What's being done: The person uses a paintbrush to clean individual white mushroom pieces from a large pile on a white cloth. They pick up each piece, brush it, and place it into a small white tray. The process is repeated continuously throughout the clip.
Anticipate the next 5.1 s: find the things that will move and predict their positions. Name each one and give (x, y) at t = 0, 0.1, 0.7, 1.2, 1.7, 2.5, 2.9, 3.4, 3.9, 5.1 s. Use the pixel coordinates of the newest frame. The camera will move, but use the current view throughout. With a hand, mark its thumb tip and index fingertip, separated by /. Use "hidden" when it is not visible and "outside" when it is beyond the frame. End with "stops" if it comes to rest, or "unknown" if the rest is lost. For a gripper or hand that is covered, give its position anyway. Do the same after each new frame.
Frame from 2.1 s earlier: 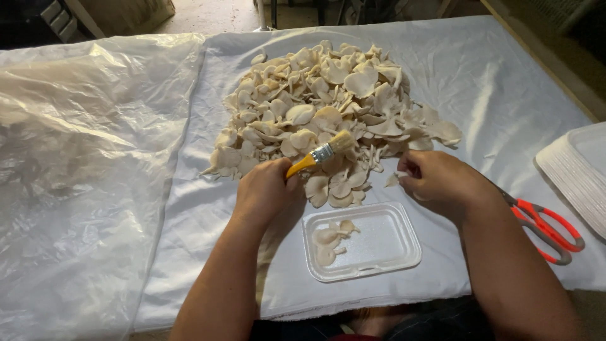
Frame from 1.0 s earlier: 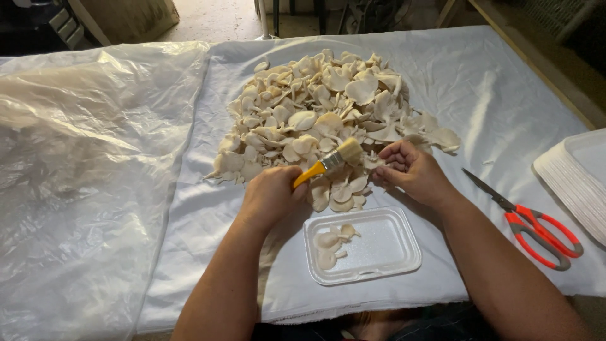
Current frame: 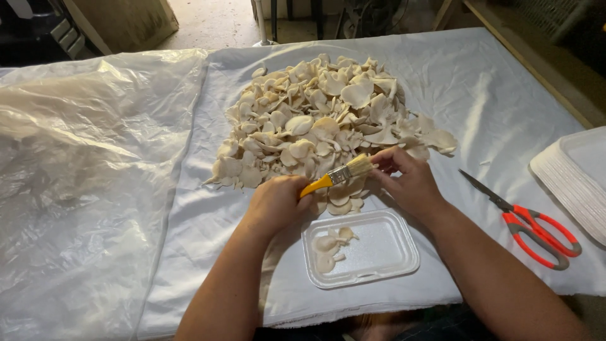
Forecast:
yellow-handled paintbrush: (335, 177) (334, 176) (336, 173) (309, 154) (327, 170) (334, 177) (304, 157) (330, 179) (321, 173) (326, 175)
small white mushroom cluster: (374, 166) (372, 165) (371, 165) (370, 159) (366, 164) (373, 155) (377, 151) (368, 166) (369, 161) (369, 167)
left hand: (313, 196)/(307, 194) (310, 194)/(305, 193) (312, 193)/(306, 191) (297, 178)/(289, 184) (306, 186)/(301, 189) (306, 191)/(306, 197) (278, 181)/(276, 183) (301, 191)/(301, 191) (292, 188)/(291, 190) (299, 189)/(296, 191)
right hand: (366, 172)/(371, 159) (366, 171)/(371, 159) (368, 171)/(369, 160) (377, 162)/(380, 153) (371, 166)/(372, 157) (364, 175)/(365, 165) (385, 156)/(390, 147) (365, 170)/(365, 159) (376, 161)/(378, 150) (370, 169)/(370, 160)

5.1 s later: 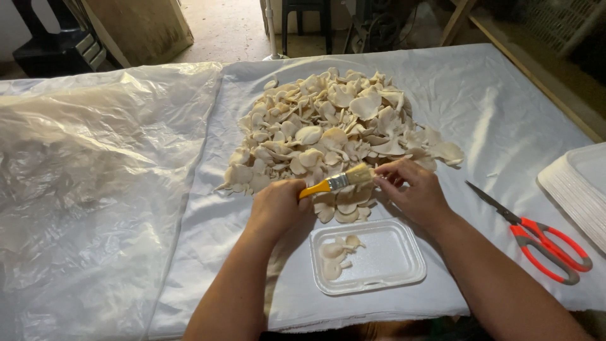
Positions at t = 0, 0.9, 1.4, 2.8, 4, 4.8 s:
right hand: (377, 179)/(377, 170) (373, 181)/(373, 172) (385, 171)/(387, 161) (376, 178)/(378, 169) (375, 179)/(376, 169) (373, 181)/(374, 172)

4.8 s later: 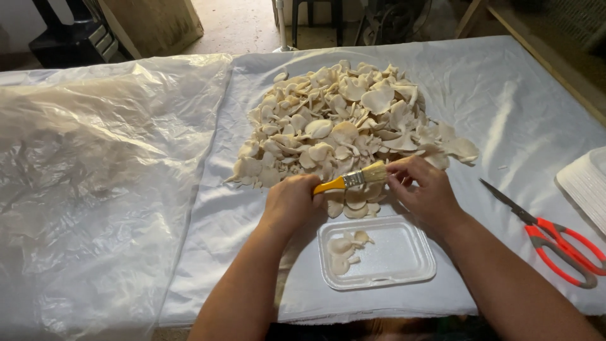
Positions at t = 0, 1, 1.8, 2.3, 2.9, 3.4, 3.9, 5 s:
yellow-handled paintbrush: (349, 181) (350, 182) (334, 165) (335, 166) (344, 170) (337, 170) stops
small white mushroom cluster: (387, 170) (391, 173) (353, 270) stops
small round-capped white mushroom piece: hidden hidden (437, 205) (437, 205) (437, 205) (436, 205) (386, 163) (384, 173)
left hand: (320, 193)/(320, 196) (322, 195)/(320, 195) (306, 183)/(305, 184) (304, 184)/(305, 186) (310, 188)/(310, 191) (306, 189)/(307, 192) (306, 183)/(304, 187) (311, 185)/(308, 188)
right hand: (384, 177)/(385, 167) (387, 173)/(390, 165) (357, 271)/(355, 268) outside (577, 287)/(561, 283) (446, 199)/(447, 195) (393, 173)/(395, 161) (386, 163)/(386, 158)

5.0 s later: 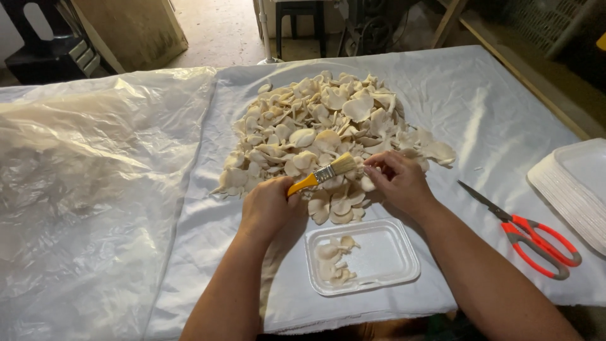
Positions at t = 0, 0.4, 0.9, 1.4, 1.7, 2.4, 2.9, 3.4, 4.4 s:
small round-capped white mushroom piece: (365, 179) (366, 181) (371, 279) (347, 233) (334, 206) (365, 169) (365, 170) (373, 158) (368, 160)
right hand: (367, 170)/(368, 165) (369, 173)/(369, 167) (389, 309)/(393, 277) unknown

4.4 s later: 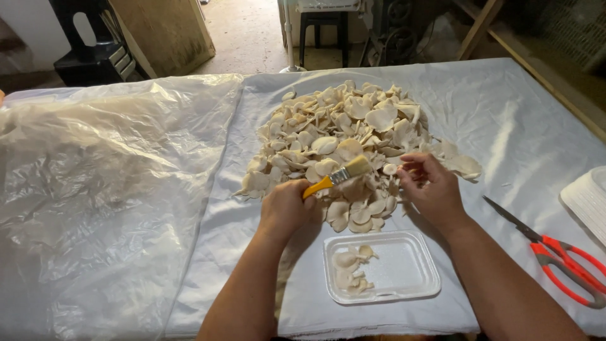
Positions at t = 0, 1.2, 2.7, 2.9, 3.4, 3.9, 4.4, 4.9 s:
yellow-handled paintbrush: (336, 178) (351, 190) (342, 183) (351, 191) (326, 175) (343, 186) (343, 181) (326, 172)
small round-capped white mushroom piece: (391, 170) (389, 181) (387, 174) (389, 182) (397, 164) (382, 181) (385, 177) (390, 168)
left hand: (310, 197)/(309, 199) (324, 203)/(320, 208) (315, 198)/(314, 203) (323, 204)/(321, 206) (301, 195)/(300, 196) (316, 200)/(315, 202) (318, 200)/(319, 197) (305, 195)/(302, 194)
right hand: (398, 174)/(402, 160) (387, 184)/(389, 178) (394, 178)/(395, 172) (386, 184)/(386, 178) (405, 169)/(408, 164) (385, 184)/(386, 177) (391, 180)/(393, 174) (399, 173)/(402, 168)

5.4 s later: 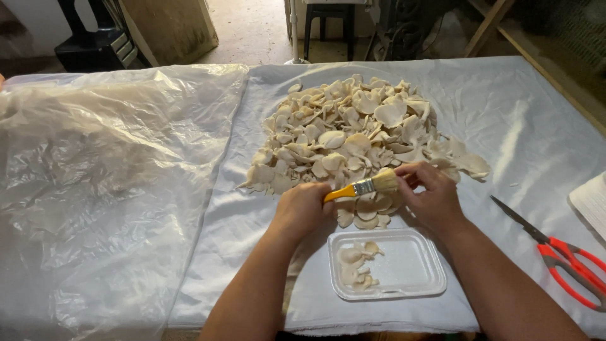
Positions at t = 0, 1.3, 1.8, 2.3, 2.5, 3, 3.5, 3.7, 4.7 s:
yellow-handled paintbrush: (359, 189) (340, 172) (340, 172) (345, 177) (330, 168) (356, 185) (344, 175) (351, 180) (350, 180)
small round-capped white mushroom piece: (391, 174) (397, 166) (398, 165) (397, 166) (410, 158) (394, 176) (401, 163) (392, 177) (392, 176)
left hand: (333, 200)/(329, 203) (316, 193)/(315, 194) (316, 191)/(312, 192) (320, 194)/(318, 196) (307, 188)/(305, 188) (329, 198)/(326, 203) (317, 193)/(316, 193) (324, 195)/(321, 198) (321, 195)/(320, 196)
right hand: (395, 178)/(396, 170) (404, 172)/(409, 165) (404, 171)/(408, 165) (405, 172)/(408, 165) (417, 163)/(422, 156) (394, 180)/(394, 173) (409, 169)/(412, 163) (395, 177)/(397, 171) (399, 175)/(400, 169)

